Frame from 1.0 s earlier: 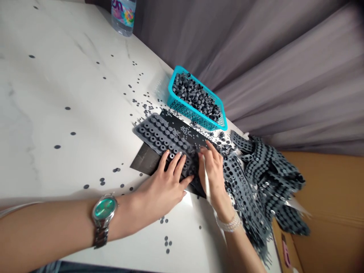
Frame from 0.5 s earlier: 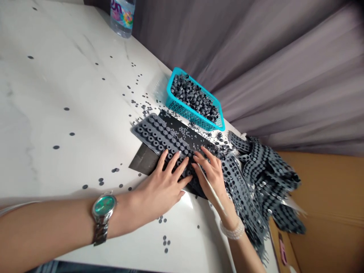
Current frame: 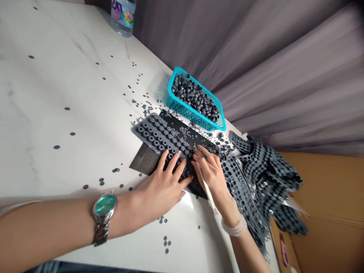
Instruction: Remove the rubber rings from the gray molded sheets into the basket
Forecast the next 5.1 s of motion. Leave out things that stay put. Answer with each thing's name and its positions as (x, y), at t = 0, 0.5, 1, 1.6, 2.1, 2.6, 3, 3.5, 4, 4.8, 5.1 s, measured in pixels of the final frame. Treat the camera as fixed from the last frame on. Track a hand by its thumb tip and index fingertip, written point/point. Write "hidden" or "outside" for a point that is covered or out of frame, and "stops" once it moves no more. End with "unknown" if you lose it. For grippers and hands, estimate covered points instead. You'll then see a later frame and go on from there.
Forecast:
slim white craft tool: (207, 190) (221, 190) (216, 192) (206, 198) (215, 195) (205, 192) (206, 184) (227, 177) (207, 191) (198, 191) (217, 179)
left hand: (186, 191)/(192, 174) (187, 192)/(192, 175) (186, 190)/(192, 174) (185, 191)/(192, 174) (186, 191)/(191, 174) (186, 191)/(192, 174) (186, 191)/(192, 174) (187, 192)/(196, 173) (183, 177)/(185, 159) stops
right hand: (195, 163)/(191, 159) (203, 163)/(200, 158) (200, 167)/(197, 161) (192, 168)/(188, 162) (196, 165)/(192, 159) (190, 165)/(185, 159) (197, 157)/(192, 153) (210, 154)/(208, 150) (191, 165)/(188, 159) (189, 164)/(183, 159) (208, 155)/(205, 150)

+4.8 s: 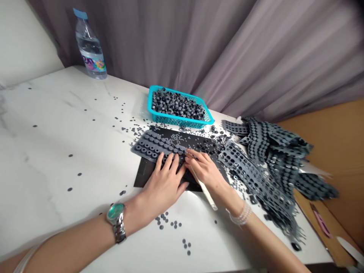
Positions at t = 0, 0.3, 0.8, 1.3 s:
slim white craft tool: (204, 188) (218, 171) (208, 177) (210, 177)
right hand: (188, 166)/(182, 164) (202, 152)/(199, 149) (189, 160)/(186, 156) (190, 159)/(186, 156)

